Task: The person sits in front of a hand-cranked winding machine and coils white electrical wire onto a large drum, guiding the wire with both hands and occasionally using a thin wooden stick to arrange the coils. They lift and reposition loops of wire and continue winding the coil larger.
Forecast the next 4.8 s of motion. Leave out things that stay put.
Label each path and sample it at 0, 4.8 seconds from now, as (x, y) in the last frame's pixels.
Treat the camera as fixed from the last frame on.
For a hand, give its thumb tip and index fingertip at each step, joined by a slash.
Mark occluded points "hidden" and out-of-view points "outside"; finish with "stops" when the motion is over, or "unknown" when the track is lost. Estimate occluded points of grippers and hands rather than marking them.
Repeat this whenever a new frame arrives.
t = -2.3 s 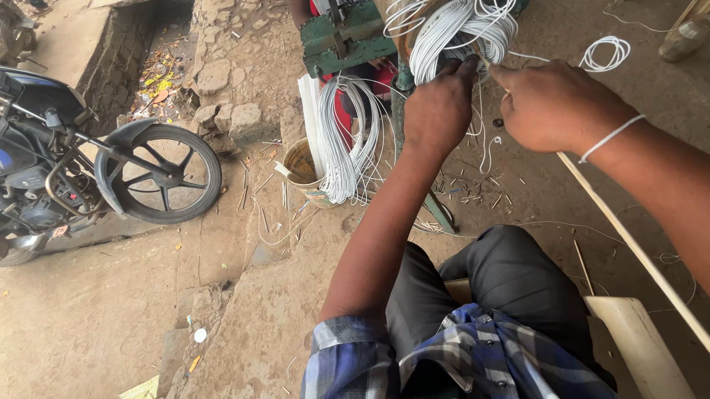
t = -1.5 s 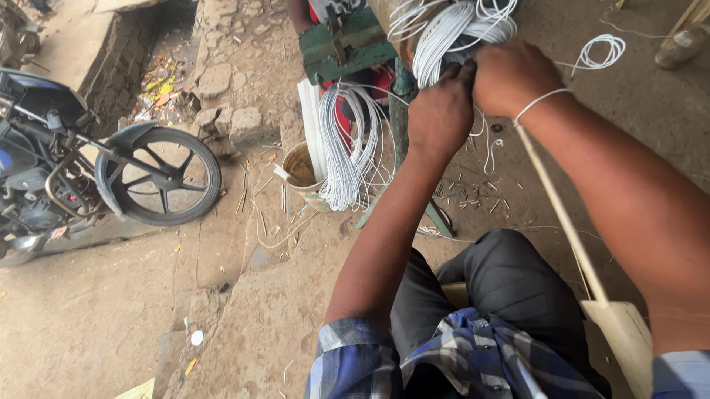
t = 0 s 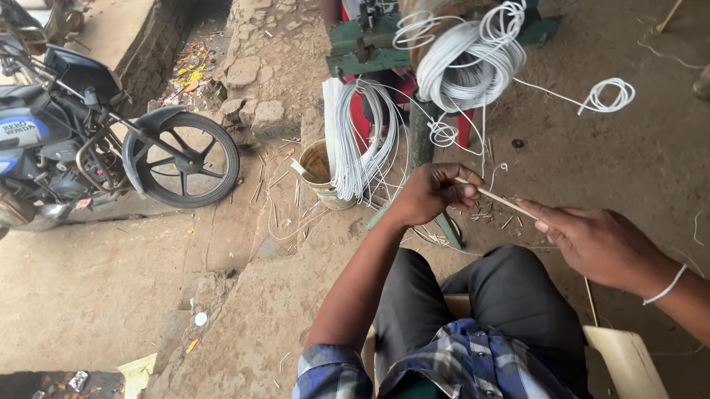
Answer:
right hand: (541, 233)/(512, 193) outside

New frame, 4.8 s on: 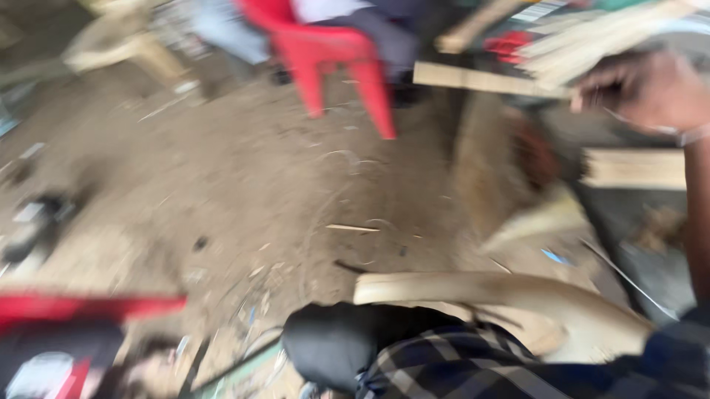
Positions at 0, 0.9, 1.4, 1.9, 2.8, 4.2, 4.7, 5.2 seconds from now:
thin wooden stick: (521, 85) (194, 294) outside outside outside outside outside outside
right hand: (586, 105)/(588, 96) (234, 300)/(234, 294) outside outside outside outside unknown

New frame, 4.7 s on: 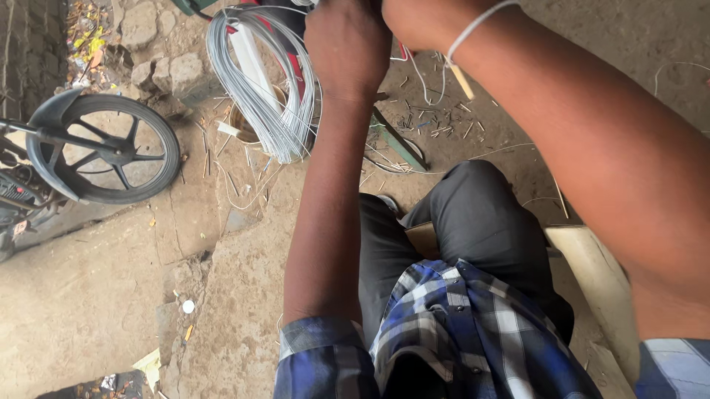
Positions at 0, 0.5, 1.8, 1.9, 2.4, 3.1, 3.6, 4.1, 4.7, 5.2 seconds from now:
thin wooden stick: (447, 55) (455, 58) (465, 33) (480, 105) hidden hidden hidden hidden hidden hidden
loose white wire strand: (428, 94) (428, 94) (428, 94) (428, 94) (428, 94) (429, 111) (439, 171) (387, 202) (385, 201) (374, 200)
left hand: outside/(367, 2) (387, 16)/(384, 12) outside (384, 10)/outside (359, 145)/(362, 130) (438, 139)/(438, 139) (426, 189)/(427, 183) (437, 186)/(437, 177) (431, 182)/(433, 176) (429, 180)/(435, 178)

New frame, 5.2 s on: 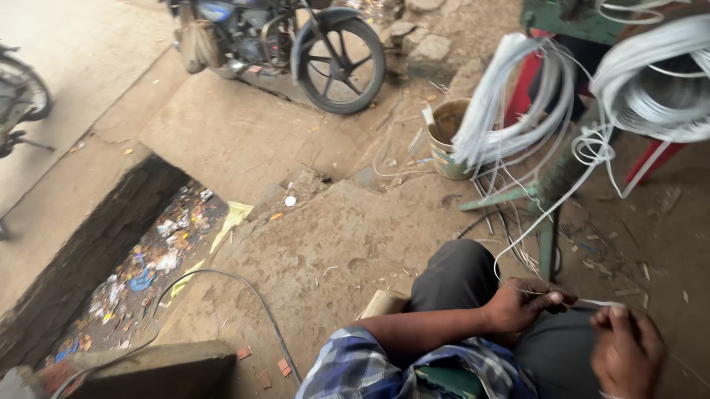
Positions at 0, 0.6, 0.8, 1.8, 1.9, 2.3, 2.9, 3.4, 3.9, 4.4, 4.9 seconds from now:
loose white wire strand: (499, 266) (554, 260) (614, 203) (650, 150) (646, 145) (613, 174) (626, 178) (628, 177) (639, 162) (624, 162) (642, 176)
left hand: (557, 297)/(564, 300) (560, 324)/(566, 319) (512, 255)/(534, 235) (635, 163)/(656, 162) (636, 158)/(655, 164) (622, 151)/(641, 163) (604, 195)/(616, 184) (602, 177)/(616, 167) (586, 210)/(637, 164) (568, 190)/(592, 169) (557, 186)/(575, 179)
right hand: (612, 305)/(604, 310) (588, 259)/(598, 216) (572, 245)/(584, 207) (571, 197)/(577, 177) (561, 196)/(568, 186) (562, 200)/(602, 194) (624, 243)/(617, 230) (643, 192)/(634, 177) (670, 179)/(608, 166) (629, 180)/(633, 170) (652, 149)/(676, 125)

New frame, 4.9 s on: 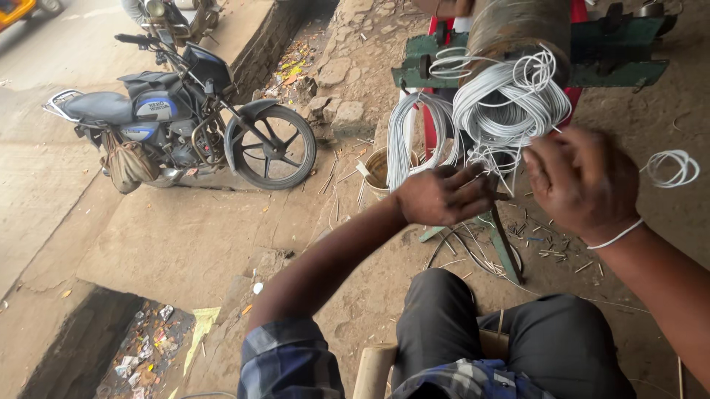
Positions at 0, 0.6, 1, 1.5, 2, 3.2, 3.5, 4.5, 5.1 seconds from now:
loose white wire strand: (513, 177) (517, 173) (529, 185) stops
left hand: (477, 198)/(487, 189) (528, 130)/(526, 120) (549, 124)/(539, 113) (535, 123)/(536, 121) (509, 146)/(523, 114) (518, 167)/(534, 127) (526, 146)/(526, 138) (509, 148)/(505, 134) (491, 140)/(486, 134)
right hand: (522, 153)/(526, 132) (554, 120)/(565, 77) (551, 108)/(580, 79) (542, 100)/(561, 61) (539, 128)/(563, 67) (542, 147)/(553, 131) (555, 133)/(552, 106) (540, 143)/(520, 119) (519, 127)/(517, 109)

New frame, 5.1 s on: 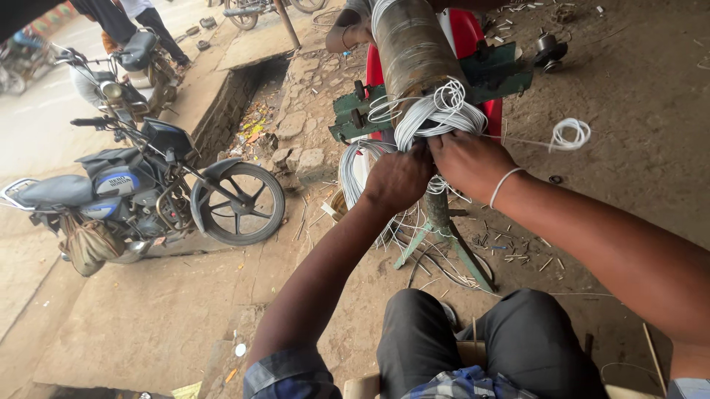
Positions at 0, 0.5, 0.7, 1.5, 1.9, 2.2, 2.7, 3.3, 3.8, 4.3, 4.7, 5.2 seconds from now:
left hand: (428, 167)/(423, 163) (427, 167)/(424, 173) (439, 161)/(434, 162) (411, 187)/(420, 162) (382, 180)/(391, 160) (371, 180)/(378, 168) (360, 176)/(369, 157) (403, 173)/(409, 147) (427, 172)/(433, 138) (432, 167)/(435, 136) (441, 172)/(445, 140) (441, 159)/(435, 149)
right hand: (445, 153)/(440, 139) (449, 152)/(451, 152) (463, 151)/(468, 149) (442, 193)/(442, 172) (411, 184)/(410, 172) (386, 189)/(394, 174) (398, 185)/(406, 174) (447, 171)/(432, 148) (459, 189)/(447, 165) (463, 163)/(447, 137) (468, 167)/(452, 140) (451, 155)/(448, 140)

